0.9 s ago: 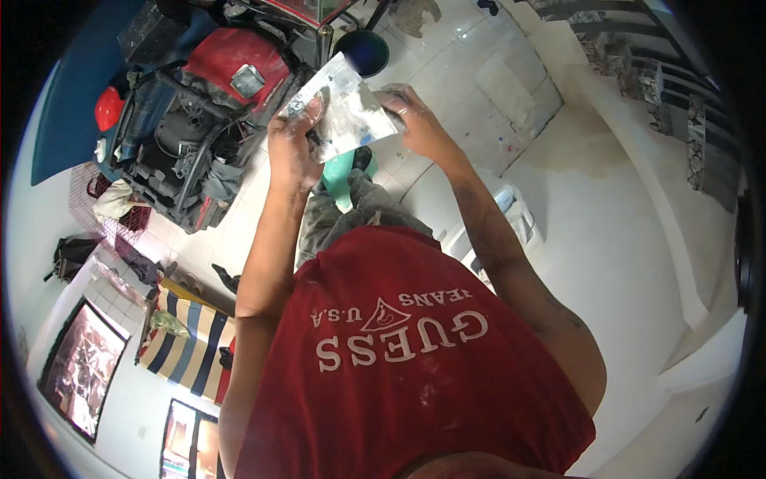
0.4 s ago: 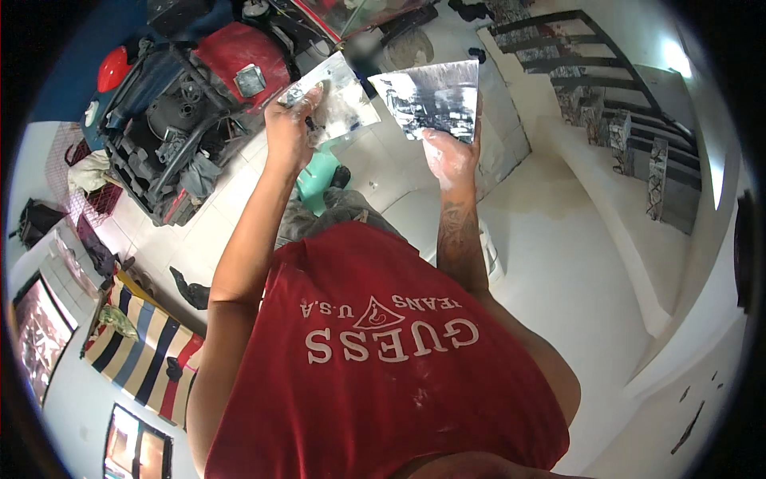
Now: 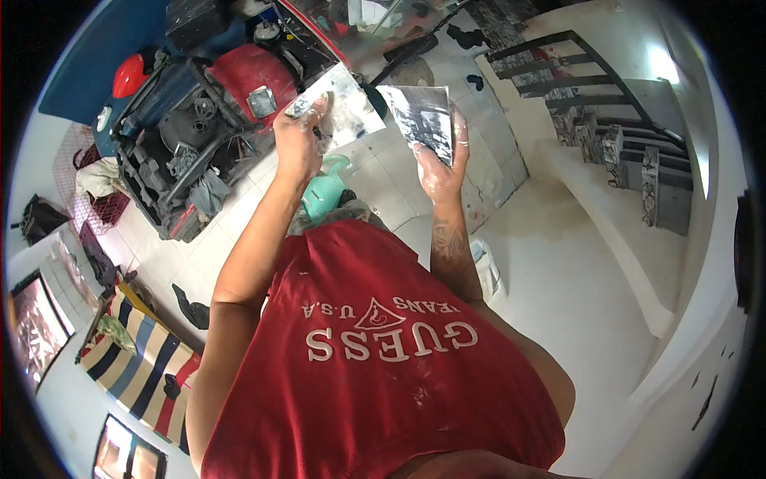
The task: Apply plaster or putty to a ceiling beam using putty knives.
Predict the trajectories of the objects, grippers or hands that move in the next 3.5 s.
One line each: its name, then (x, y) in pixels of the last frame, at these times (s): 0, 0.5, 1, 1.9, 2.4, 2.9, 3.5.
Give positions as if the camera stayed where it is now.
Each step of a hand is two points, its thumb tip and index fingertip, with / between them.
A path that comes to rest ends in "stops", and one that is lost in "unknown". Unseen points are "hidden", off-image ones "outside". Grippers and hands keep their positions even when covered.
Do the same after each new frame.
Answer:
putty-smeared wide metal scraper blade: (336, 109) (338, 109) (354, 111) (374, 121) (340, 117) (392, 115) (363, 103)
shiny metal putty knife with dark grip: (423, 120) (396, 136) (386, 164) (427, 135) (367, 145) (440, 144) (382, 141)
left hand: (326, 102)/(330, 96) (328, 100)/(333, 95) (333, 101)/(341, 93) (376, 105)/(373, 106) (345, 105)/(337, 103) (380, 102)/(387, 101) (358, 108)/(358, 108)
right hand: (420, 147)/(437, 106) (399, 152)/(386, 116) (395, 174)/(390, 137) (427, 153)/(428, 120) (374, 164)/(362, 138) (430, 165)/(445, 133) (396, 177)/(390, 138)

